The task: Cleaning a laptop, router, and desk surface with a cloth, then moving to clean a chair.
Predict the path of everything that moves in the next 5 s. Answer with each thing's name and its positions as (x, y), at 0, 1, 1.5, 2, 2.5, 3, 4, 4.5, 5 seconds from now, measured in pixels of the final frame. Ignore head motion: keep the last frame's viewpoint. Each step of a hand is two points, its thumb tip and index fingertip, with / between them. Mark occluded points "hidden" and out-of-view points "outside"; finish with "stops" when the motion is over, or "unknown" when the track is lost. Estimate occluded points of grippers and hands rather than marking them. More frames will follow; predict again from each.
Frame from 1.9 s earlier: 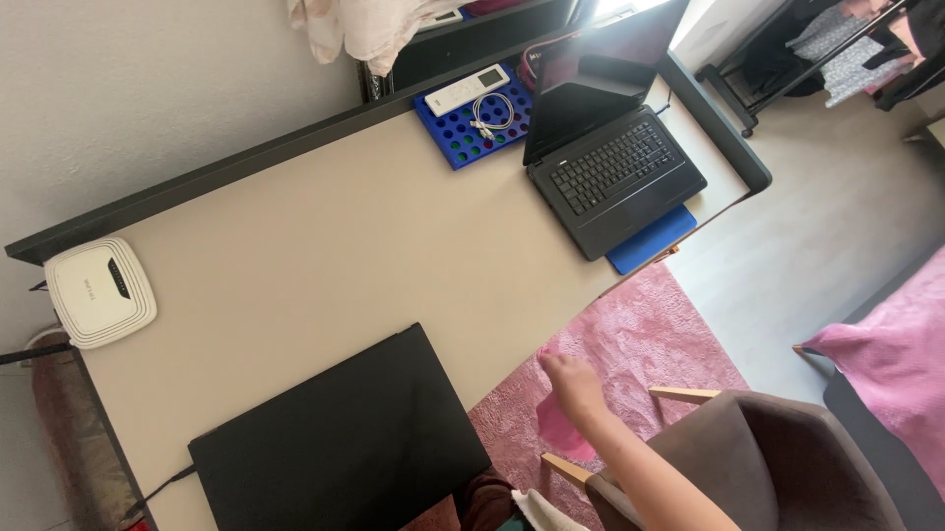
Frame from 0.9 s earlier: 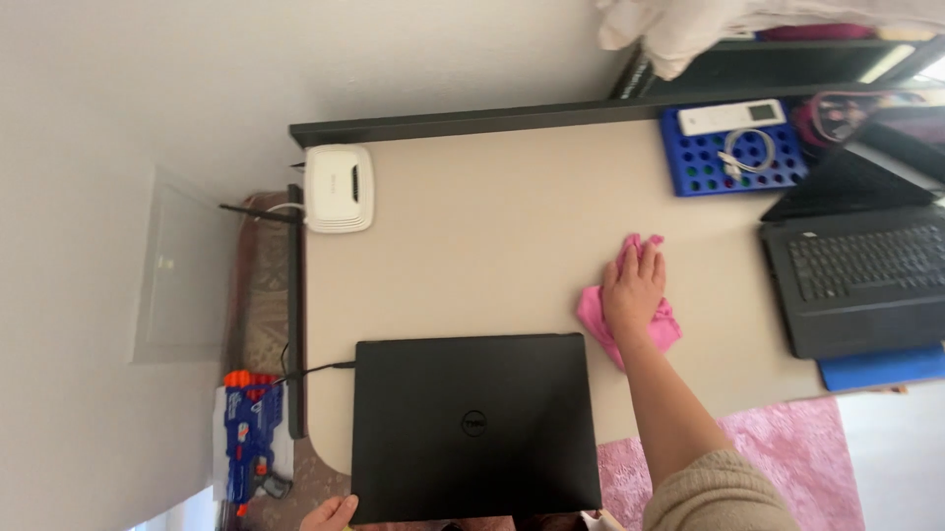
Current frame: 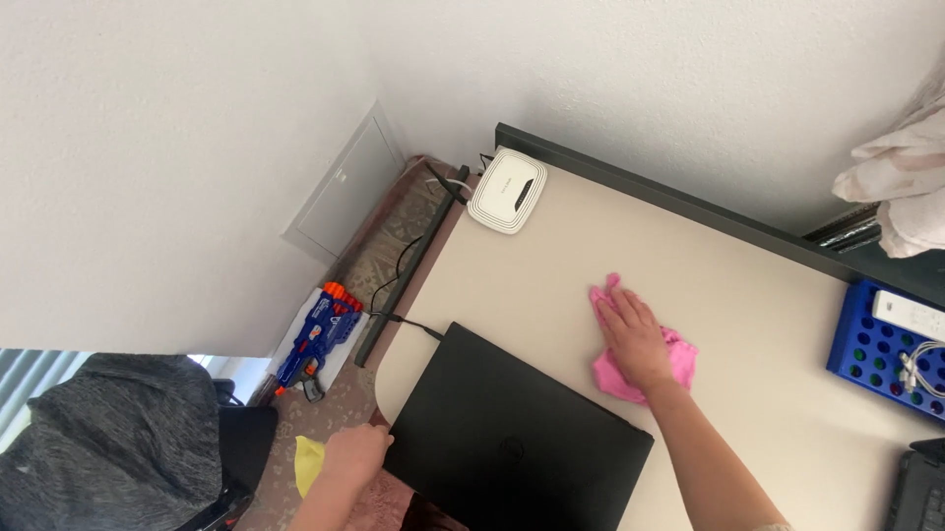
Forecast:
pink cloth: (642, 357) (525, 220) (527, 243) (660, 295) (521, 231) (506, 246) (631, 339) (692, 377) (694, 379)
yellow cloth: (309, 463) (448, 266) (460, 256) (439, 234) (398, 239) (401, 243) (460, 248) (457, 253) (457, 258)
white router: (506, 190) (495, 195) (508, 192) (475, 170) (431, 173) (434, 177) (504, 190) (512, 192) (514, 194)
left hand: (390, 438)/(380, 445) (467, 208)/(456, 213) (470, 201)/(465, 214) (438, 185)/(441, 190) (392, 191)/(397, 195) (395, 193)/(401, 198) (467, 200)/(468, 204) (472, 200)/(475, 202) (475, 205)/(467, 209)
right hand: (618, 336)/(601, 300) (521, 181)/(525, 158) (503, 231)/(490, 212) (696, 251)/(717, 242) (519, 189)/(527, 172) (467, 212)/(467, 202) (615, 308)/(609, 285) (689, 334)/(696, 312) (688, 335)/(696, 314)

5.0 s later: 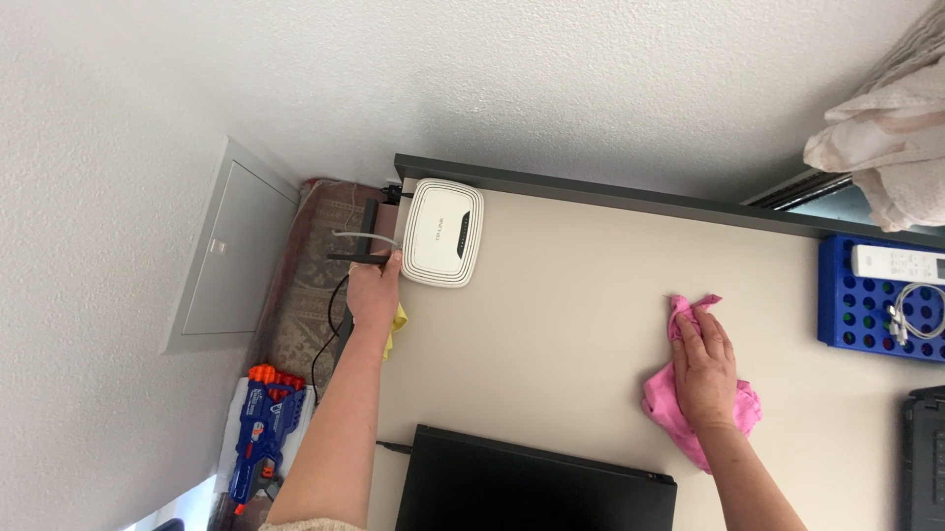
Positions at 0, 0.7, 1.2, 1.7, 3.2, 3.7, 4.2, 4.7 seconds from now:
pink cloth: (697, 391) (698, 392) (696, 451) (624, 510) outside outside (626, 509) outside
yellow cloth: (396, 326) (378, 374) outside outside outside outside (337, 473) (341, 479)
black Dell laptop: (534, 488) (534, 488) (534, 488) (534, 488) (516, 437) (529, 375) (566, 377) (560, 374)
left hand: (397, 256)/(389, 258) (351, 288)/(339, 296) (353, 454)/(347, 457) outside outside outside/(471, 506) (467, 476)/(467, 446) (465, 477)/(474, 436)
right hand: (677, 340)/(680, 316) (680, 338)/(682, 316) (705, 397)/(715, 378) (565, 484)/(557, 457) outside outside/(638, 519) (501, 480)/(509, 465) outside/(679, 527)

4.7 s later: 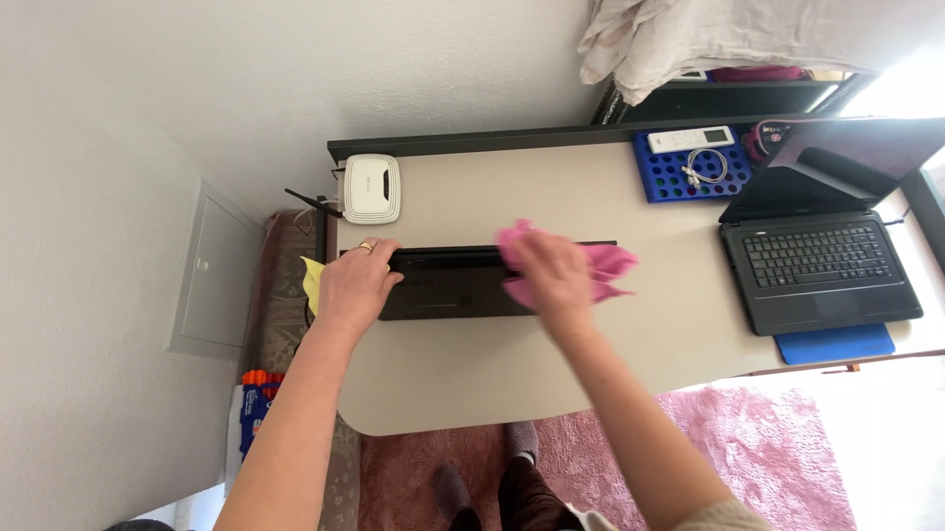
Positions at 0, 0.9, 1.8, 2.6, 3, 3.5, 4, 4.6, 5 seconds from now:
pink cloth: (573, 268) (567, 357) (423, 388) (622, 383) (649, 405) (626, 457) (610, 476) (605, 461) (625, 396)
yellow cloth: (312, 283) (321, 282) (320, 288) (307, 295) (304, 342) (323, 452) (353, 488) (362, 461) (397, 393)
black Dell laptop: (487, 280) (505, 271) (511, 273) (485, 284) (484, 309) (482, 364) (483, 378) (487, 366) (511, 311)
left hand: (394, 278)/(394, 250) (410, 279)/(398, 248) (410, 281)/(397, 255) (402, 289)/(389, 262) (400, 332)/(389, 303) (388, 415)/(400, 412) (383, 430)/(367, 420) (384, 387)/(383, 405) (414, 326)/(416, 339)
right hand: (517, 267)/(512, 245) (548, 343)/(561, 320) (381, 441)/(369, 417) (596, 402)/(577, 380) (653, 346)/(641, 374) (611, 372)/(579, 435) (590, 410)/(593, 420) (589, 403)/(579, 410) (614, 340)/(610, 349)

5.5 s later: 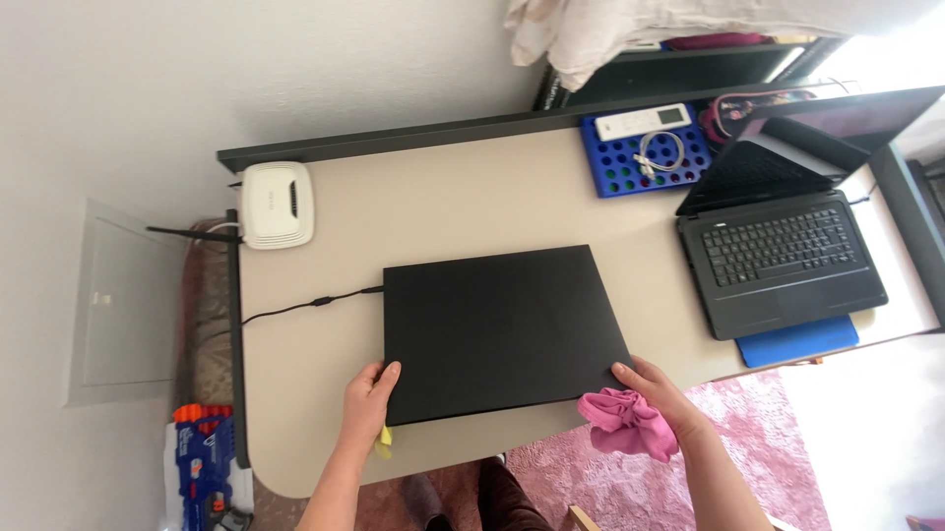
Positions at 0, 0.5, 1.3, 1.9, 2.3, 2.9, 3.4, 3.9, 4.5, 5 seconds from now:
pink cloth: (628, 423) (639, 411) (637, 394) (634, 392) (634, 397) (640, 397) (627, 397) (620, 395) (615, 425) (604, 450)
yellow cloth: (384, 440) (404, 431) (412, 424) (390, 407) (377, 402) (375, 399) (375, 410) (423, 448) (435, 437) (437, 441)
black Dell laptop: (502, 332) (516, 324) (520, 311) (518, 305) (519, 309) (518, 309) (519, 308) (521, 306) (526, 311) (528, 314)
left hand: (395, 365)/(398, 372) (414, 357)/(414, 373) (429, 353)/(419, 365) (435, 346)/(417, 353) (434, 347)/(422, 365) (434, 346)/(425, 365) (433, 352)/(420, 369) (426, 376)/(424, 402) (426, 367)/(427, 376) (430, 369)/(428, 383)
right hand: (616, 363)/(615, 362) (631, 353)/(633, 351) (625, 339)/(622, 348) (613, 336)/(630, 339) (611, 336)/(632, 342) (613, 335)/(637, 348) (612, 338)/(637, 348) (642, 362)/(634, 366) (626, 387)/(634, 368) (579, 412)/(580, 365)

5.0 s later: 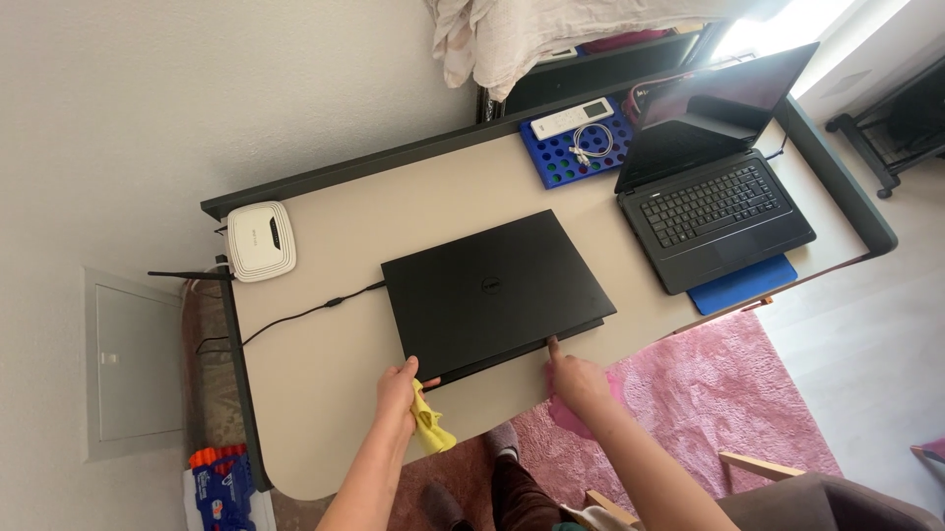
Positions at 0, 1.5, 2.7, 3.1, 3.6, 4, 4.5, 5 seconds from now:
pink cloth: (582, 407) (581, 402) (580, 403) (584, 398) (528, 218) (515, 141) (388, 172) (381, 200)
yellow cloth: (430, 422) (312, 319) (329, 231) (283, 227) (342, 244) (342, 253) (331, 249) (312, 254)
black Dell laptop: (495, 298) (487, 290) (475, 255) (475, 254) (477, 242) (466, 247) (456, 238) (447, 235)
left hand: (414, 359)/(415, 372) (394, 279)/(372, 281) (358, 169)/(337, 192) (356, 162)/(337, 177) (341, 168)/(333, 167) (341, 189)/(345, 174) (335, 189)/(345, 174) (331, 202)/(348, 189)
right hand: (555, 377)/(550, 337) (552, 377)/(547, 338) (550, 372)/(549, 337) (560, 364)/(550, 336) (551, 185)/(544, 188) (515, 123)/(531, 101) (374, 165)/(383, 137) (357, 211)/(345, 194)

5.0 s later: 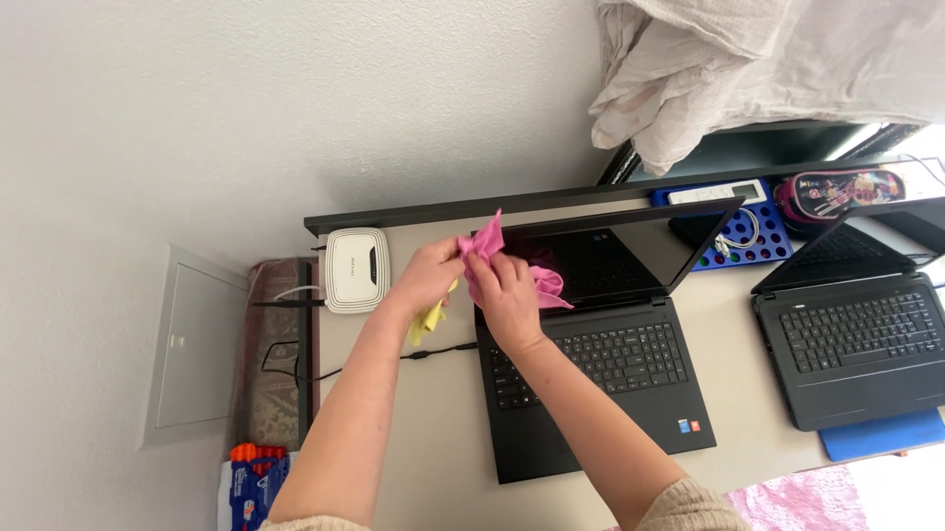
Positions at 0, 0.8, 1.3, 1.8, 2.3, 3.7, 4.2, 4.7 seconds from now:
pink cloth: (509, 268) (529, 315) (513, 256) (645, 251) (656, 275) (495, 361) (509, 424) (680, 424)
yellow cloth: (428, 319) (428, 331) (439, 353) (443, 352) (441, 353) (445, 357) (440, 443) (430, 485)
left hand: (461, 267)/(478, 252) (465, 274)/(475, 253) (473, 301)/(472, 287) (472, 296)/(467, 298) (470, 296)/(468, 296) (468, 303)/(467, 294) (467, 381)/(468, 379) (478, 440)/(469, 443)
right hand: (479, 274)/(473, 255) (492, 325)/(489, 321) (503, 267)/(502, 262) (632, 245)/(639, 232) (663, 264)/(683, 248) (500, 360)/(507, 344) (507, 448)/(496, 403) (654, 427)/(686, 406)

